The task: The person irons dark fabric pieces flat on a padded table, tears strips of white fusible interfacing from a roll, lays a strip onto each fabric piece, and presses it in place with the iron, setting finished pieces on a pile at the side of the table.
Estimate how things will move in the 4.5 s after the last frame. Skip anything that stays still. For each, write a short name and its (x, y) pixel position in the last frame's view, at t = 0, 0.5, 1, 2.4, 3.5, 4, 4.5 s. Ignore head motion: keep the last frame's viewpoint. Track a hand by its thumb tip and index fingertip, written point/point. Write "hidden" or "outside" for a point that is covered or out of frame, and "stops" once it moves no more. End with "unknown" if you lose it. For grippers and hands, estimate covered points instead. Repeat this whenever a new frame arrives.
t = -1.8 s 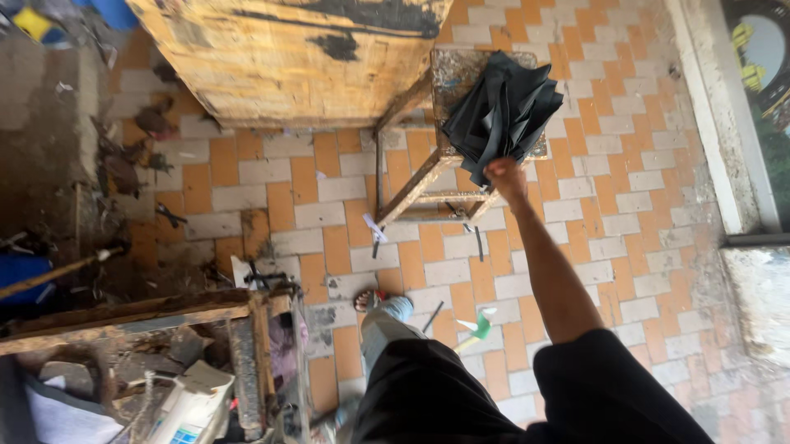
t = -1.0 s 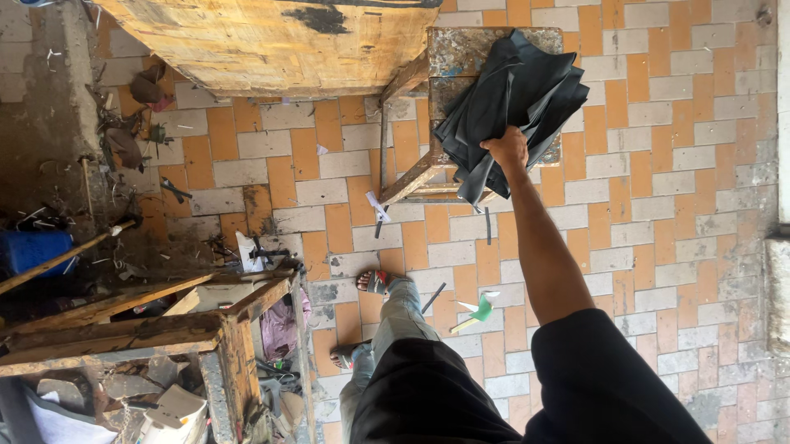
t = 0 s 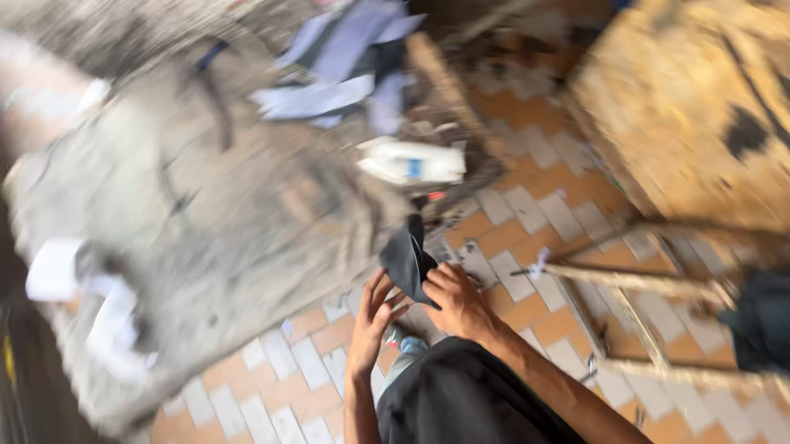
dark fabric piece with narrow tab: (407, 261) (310, 305) (273, 289) (261, 206) (259, 259) (264, 275) (231, 273)
dark fabric piece: hidden hidden hidden (367, 212) (300, 253) (298, 271) (259, 266)
left hand: (388, 308)/(383, 276) (318, 331)/(303, 304) (253, 306)/(274, 314) (278, 267)/(287, 261) (206, 289)/(208, 298) (190, 300)/(199, 312) (187, 289)/(201, 297)
right hand: (430, 306)/(426, 292) (327, 383)/(307, 349) (259, 265)/(264, 247) (218, 178)/(225, 158) (306, 206)/(319, 189) (335, 227)/(340, 214) (297, 235)/(300, 212)

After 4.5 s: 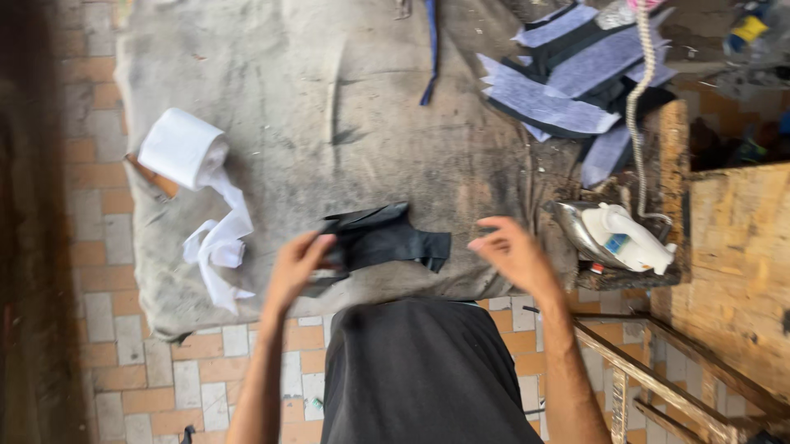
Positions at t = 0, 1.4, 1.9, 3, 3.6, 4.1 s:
dark fabric piece with narrow tab: (377, 243) (312, 226) (321, 225) (405, 209) (412, 227) (404, 244)
dark fabric piece: (370, 226) (530, 124) stops
left hand: (327, 240)/(331, 250) (342, 237)/(337, 249) (370, 233)/(361, 243) (432, 304)/(434, 291) (396, 248)/(401, 228) (404, 281)/(398, 256)
right hand: (479, 250)/(484, 222) outside outside/(617, 443) (428, 232)/(448, 204) (443, 292)/(455, 283) (436, 304)/(446, 303)

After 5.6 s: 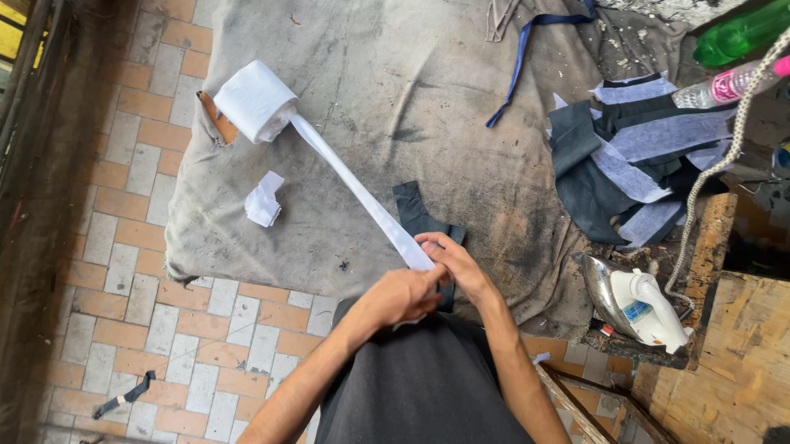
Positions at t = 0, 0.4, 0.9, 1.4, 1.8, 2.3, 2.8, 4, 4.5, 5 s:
white interfacing strip: (395, 234) (436, 259) (438, 251) (440, 252) (394, 225) (364, 241) (437, 281) (430, 247) (429, 248) (437, 238)
left hand: (439, 302)/(441, 278) (379, 223)/(379, 207) (311, 174)/(332, 153) (307, 172)/(319, 163) (322, 191)/(328, 182) (311, 188)/(308, 183) (442, 283)/(451, 251) (422, 236)/(414, 225) (415, 233)/(407, 226) (422, 225)/(415, 215)
right hand: (428, 250)/(419, 242) (465, 279)/(456, 260) (520, 304)/(496, 282) (530, 292)/(524, 296) (429, 232)/(437, 218) (376, 267)/(381, 263) (443, 290)/(442, 282) (466, 247)/(473, 238) (465, 248)/(467, 237) (465, 237)/(471, 227)

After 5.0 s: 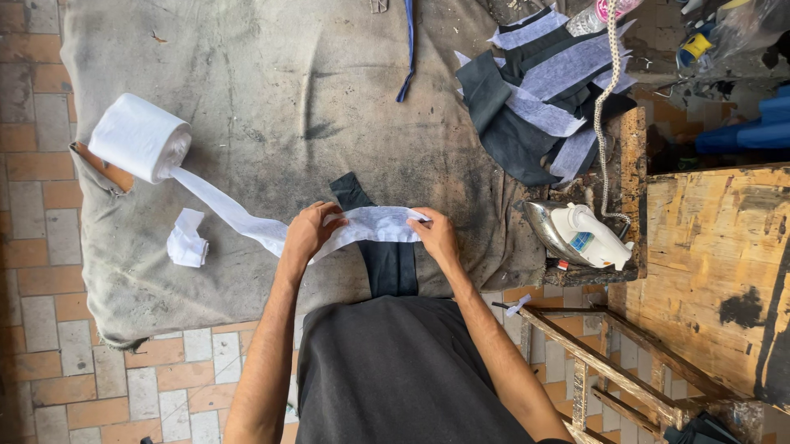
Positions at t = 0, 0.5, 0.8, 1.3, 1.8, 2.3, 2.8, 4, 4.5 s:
left hand: (355, 216)/(346, 208) (350, 215)/(347, 204) (348, 207)/(336, 192) (329, 214)/(341, 187) (348, 229)/(354, 209) (347, 231)/(357, 204) (339, 231)/(329, 201) (345, 215)/(327, 199) (346, 216)/(327, 197)
right hand: (403, 215)/(407, 204) (403, 216)/(418, 199) (402, 217)/(418, 202) (402, 218)/(418, 206) (401, 219)/(422, 204) (387, 226)/(388, 213) (394, 240)/(409, 201) (420, 239)/(427, 234) (423, 244)/(432, 241)

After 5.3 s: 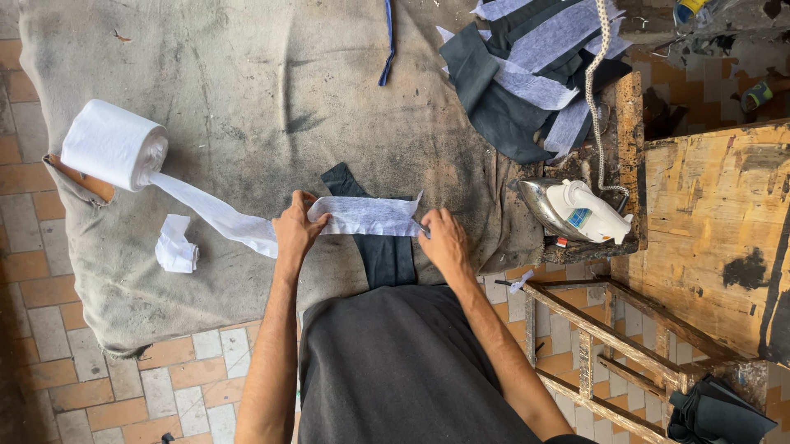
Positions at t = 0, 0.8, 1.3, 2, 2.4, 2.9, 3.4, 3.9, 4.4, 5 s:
white interfacing strip: (367, 216) (367, 216) (370, 215) (360, 214) (353, 214) (365, 214) (372, 214) (366, 214) (353, 214) (342, 223)
white electric iron: (576, 212) (576, 212) (576, 212) (576, 212) (576, 212) (576, 212) (576, 212) (566, 214) (409, 221) (368, 207)
left hand: (337, 207)/(313, 188) (335, 208)/(312, 191) (336, 208)/(313, 191) (336, 208)/(312, 190) (285, 211)/(283, 186) (323, 214)/(334, 189) (342, 226)/(341, 204) (345, 228)/(342, 203) (344, 227)/(340, 202) (332, 238)/(324, 213)
right hand: (416, 231)/(421, 222) (406, 210)/(414, 188) (410, 199)/(419, 198) (376, 217)/(380, 201) (375, 225)/(370, 194) (375, 225)/(365, 192) (499, 224)/(505, 206) (550, 208)/(576, 208) (410, 228)/(431, 207) (385, 234)/(395, 221)

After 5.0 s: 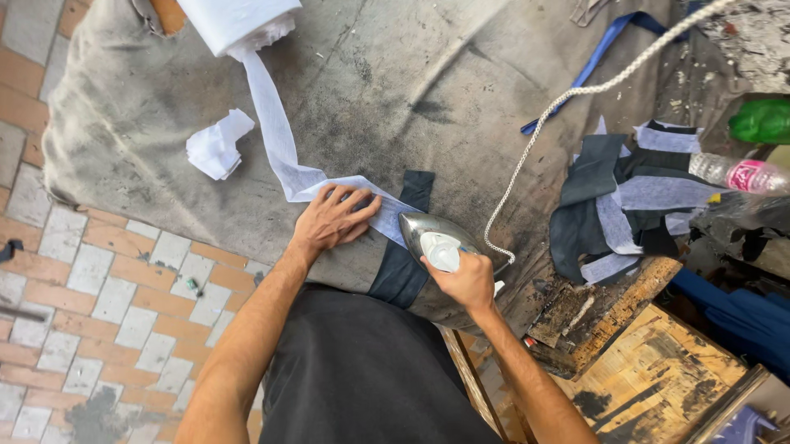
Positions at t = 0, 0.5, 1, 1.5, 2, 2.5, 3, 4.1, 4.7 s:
white interfacing strip: (389, 217) (388, 222) (387, 215) (408, 219) (381, 204) (376, 205) (375, 230) (408, 218) (408, 218)
white electric iron: (444, 247) (442, 244) (446, 250) (482, 287) (425, 252) (428, 233) (429, 230) (479, 282) (465, 283)
left hand: (368, 221)/(381, 197) (365, 226)/(379, 193) (363, 218)/(379, 185) (371, 207)/(388, 174) (372, 209)/(379, 175) (356, 200)/(361, 171) (373, 227)/(364, 224) (366, 271)/(388, 252) (413, 212)/(436, 185)
right hand: (424, 259)/(439, 252) (422, 266)/(439, 261) (420, 260)/(443, 259) (471, 277)/(482, 262) (411, 233)/(430, 224) (404, 240)/(423, 236) (398, 248)/(421, 250) (465, 266)/(469, 256) (438, 264)/(450, 264)

